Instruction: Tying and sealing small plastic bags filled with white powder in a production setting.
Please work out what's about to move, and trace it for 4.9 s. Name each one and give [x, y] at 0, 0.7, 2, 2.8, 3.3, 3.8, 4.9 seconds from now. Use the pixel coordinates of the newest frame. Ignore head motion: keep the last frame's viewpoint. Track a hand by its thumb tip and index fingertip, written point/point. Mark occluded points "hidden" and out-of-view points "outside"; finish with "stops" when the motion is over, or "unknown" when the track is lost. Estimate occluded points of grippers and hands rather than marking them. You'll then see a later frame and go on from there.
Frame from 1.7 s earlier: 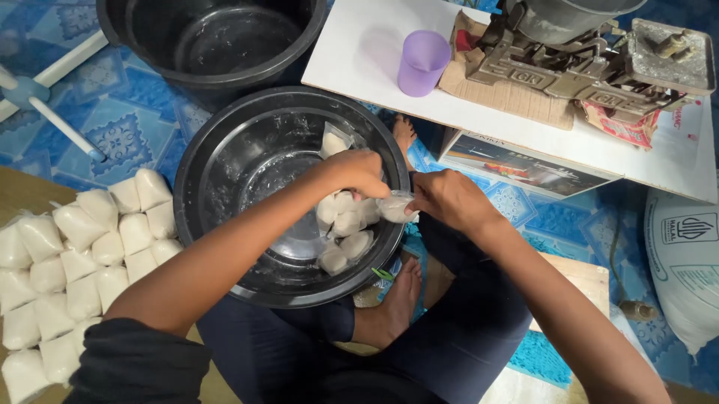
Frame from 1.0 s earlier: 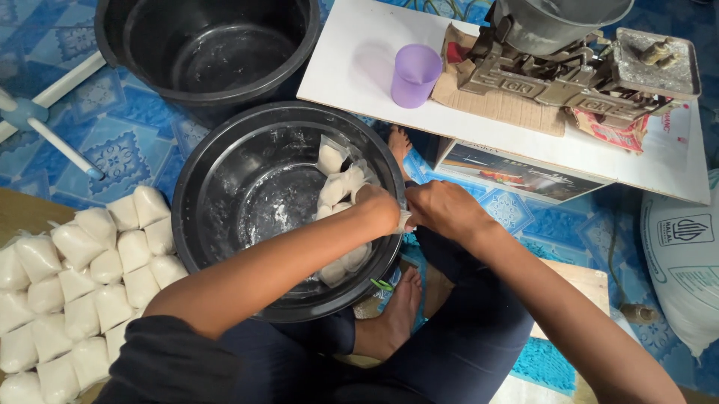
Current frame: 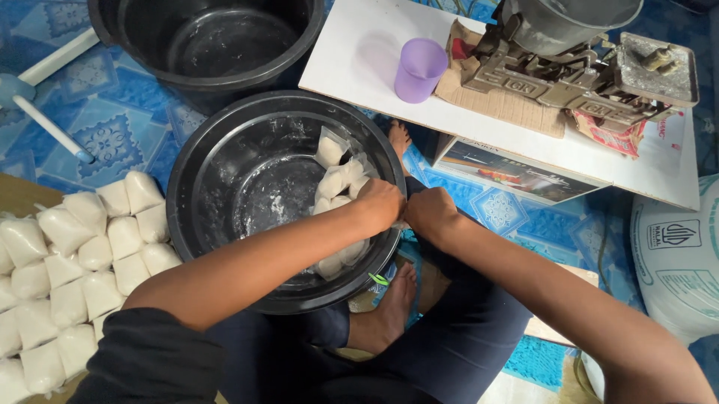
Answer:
small plastic bag of white powder: [401, 222] [405, 231] [396, 255] [390, 238] [415, 215] [538, 296] [389, 215]
left hand: [392, 213]/[385, 213] [388, 227]/[379, 230] [387, 240]/[373, 262] [378, 231]/[370, 236] [424, 199]/[418, 199] [487, 238]/[498, 255] [381, 195]/[353, 212]
right hand: [415, 220]/[428, 221] [421, 229]/[435, 235] [402, 238]/[432, 266] [408, 247]/[410, 253] [405, 224]/[407, 229] [457, 226]/[441, 235] [414, 201]/[424, 215]

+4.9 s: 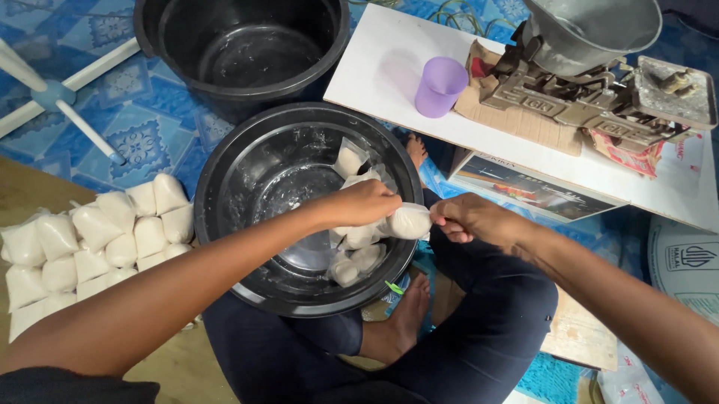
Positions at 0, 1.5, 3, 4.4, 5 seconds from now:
left hand: [402, 202]/[375, 217] [407, 213]/[393, 223] [416, 213]/[409, 234] [411, 216]/[420, 213] [422, 220]/[422, 220]
right hand: [434, 209]/[443, 223] [442, 204]/[449, 224] [431, 210]/[439, 234] [429, 217]/[425, 212] [423, 217]/[423, 213]

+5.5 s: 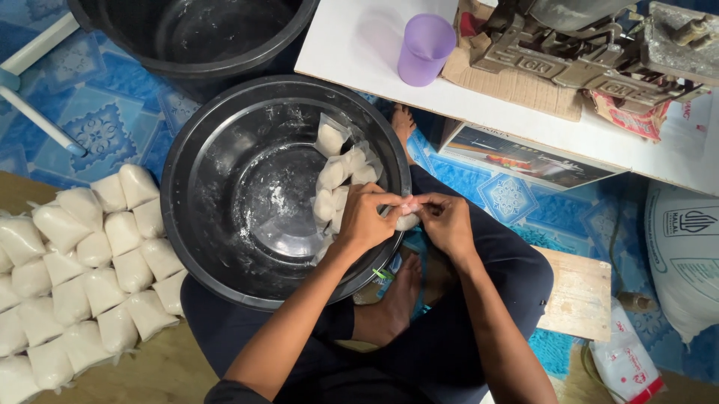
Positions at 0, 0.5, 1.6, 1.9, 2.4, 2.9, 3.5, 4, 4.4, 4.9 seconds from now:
left hand: [405, 208]/[407, 203] [404, 208]/[410, 185] [408, 217]/[403, 213] [407, 217]/[408, 209] [407, 203]/[405, 202] [394, 191]/[392, 196] [408, 207]/[401, 196] [402, 197]/[396, 205] [401, 188]/[396, 196] [403, 196]/[400, 200]
right hand: [411, 204]/[409, 200] [407, 202]/[406, 199] [407, 220]/[416, 217] [408, 220]/[416, 217] [409, 206]/[414, 206] [405, 215]/[408, 221] [410, 210]/[417, 212] [406, 212]/[415, 223] [406, 220]/[416, 227] [405, 222]/[413, 215]

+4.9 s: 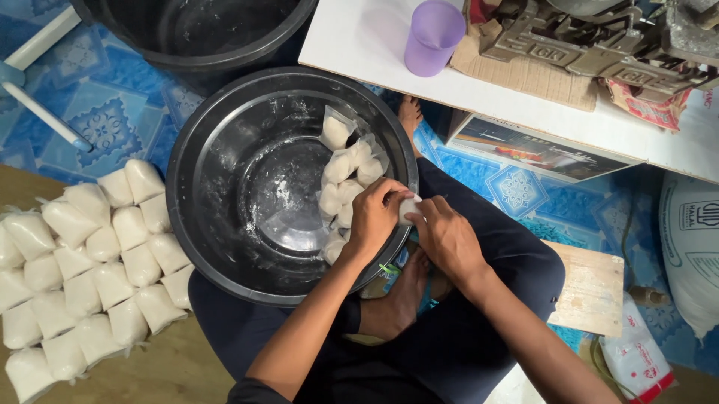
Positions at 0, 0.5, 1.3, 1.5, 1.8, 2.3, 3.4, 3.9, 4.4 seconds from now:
left hand: [410, 191]/[406, 195] [406, 189]/[400, 198] [418, 197]/[411, 201] [416, 196]/[413, 194] [418, 206]/[409, 187] [413, 198]/[417, 201] [407, 201]/[409, 163] [410, 200]/[408, 163] [415, 207]/[424, 198]
right hand: [412, 218]/[420, 211] [417, 209]/[421, 220] [427, 197]/[427, 206] [425, 198]/[421, 208] [426, 189]/[423, 200] [417, 197]/[432, 180] [421, 199]/[417, 197] [422, 204]/[425, 198] [422, 203]/[423, 204]

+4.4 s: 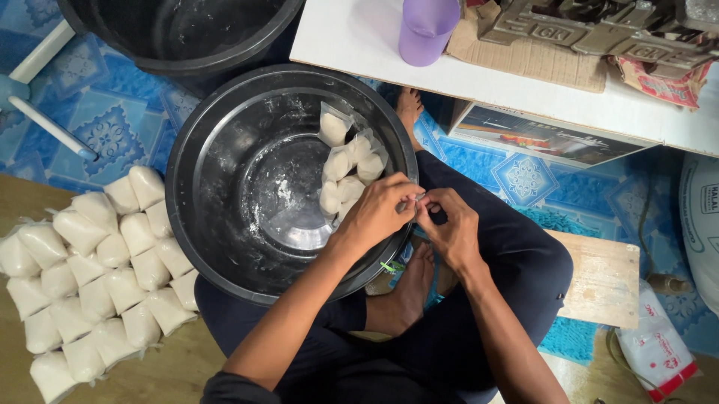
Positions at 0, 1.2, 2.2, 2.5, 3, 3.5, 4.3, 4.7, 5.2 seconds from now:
small plastic bag of white powder: [418, 204] [417, 205] [409, 204] [408, 203] [409, 206] [410, 199] [403, 204] stops
left hand: [412, 204]/[422, 194] [411, 204]/[411, 205] [403, 196]/[399, 195] [400, 195]/[402, 191] [414, 197]/[408, 194] [408, 184]/[405, 191] [416, 198]/[412, 187] [413, 189]/[410, 193] [405, 188]/[401, 197]

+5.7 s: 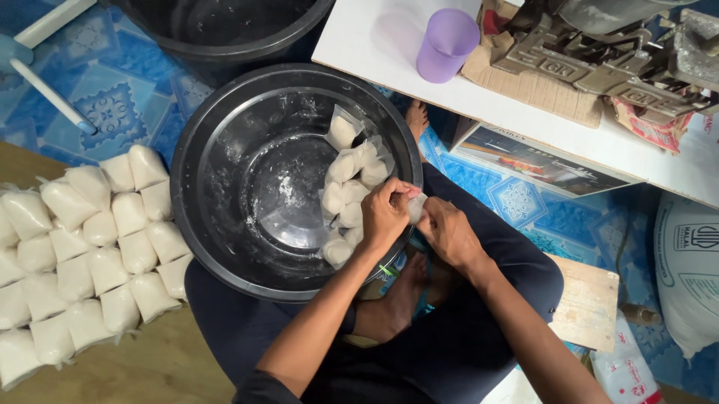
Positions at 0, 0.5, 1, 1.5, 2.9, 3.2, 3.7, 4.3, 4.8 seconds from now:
small plastic bag of white powder: [415, 208] [411, 205] [450, 186] [440, 179] [345, 183] [273, 239] [176, 301] [123, 249] [107, 170]
left hand: [414, 189]/[408, 198] [427, 222]/[412, 181] [396, 236]/[373, 173] [327, 264]/[320, 253] [319, 259]/[315, 276] [173, 285]/[166, 285] [114, 386]/outside [99, 383]/outside [78, 380]/[67, 402]
right hand: [421, 212]/[428, 221] [458, 203]/[456, 197] [466, 202]/[463, 157] [423, 213]/[412, 136] [359, 197]/[366, 141] [289, 225]/[273, 195] [184, 277]/[160, 305] [132, 244]/[129, 249] [101, 175]/[129, 167]

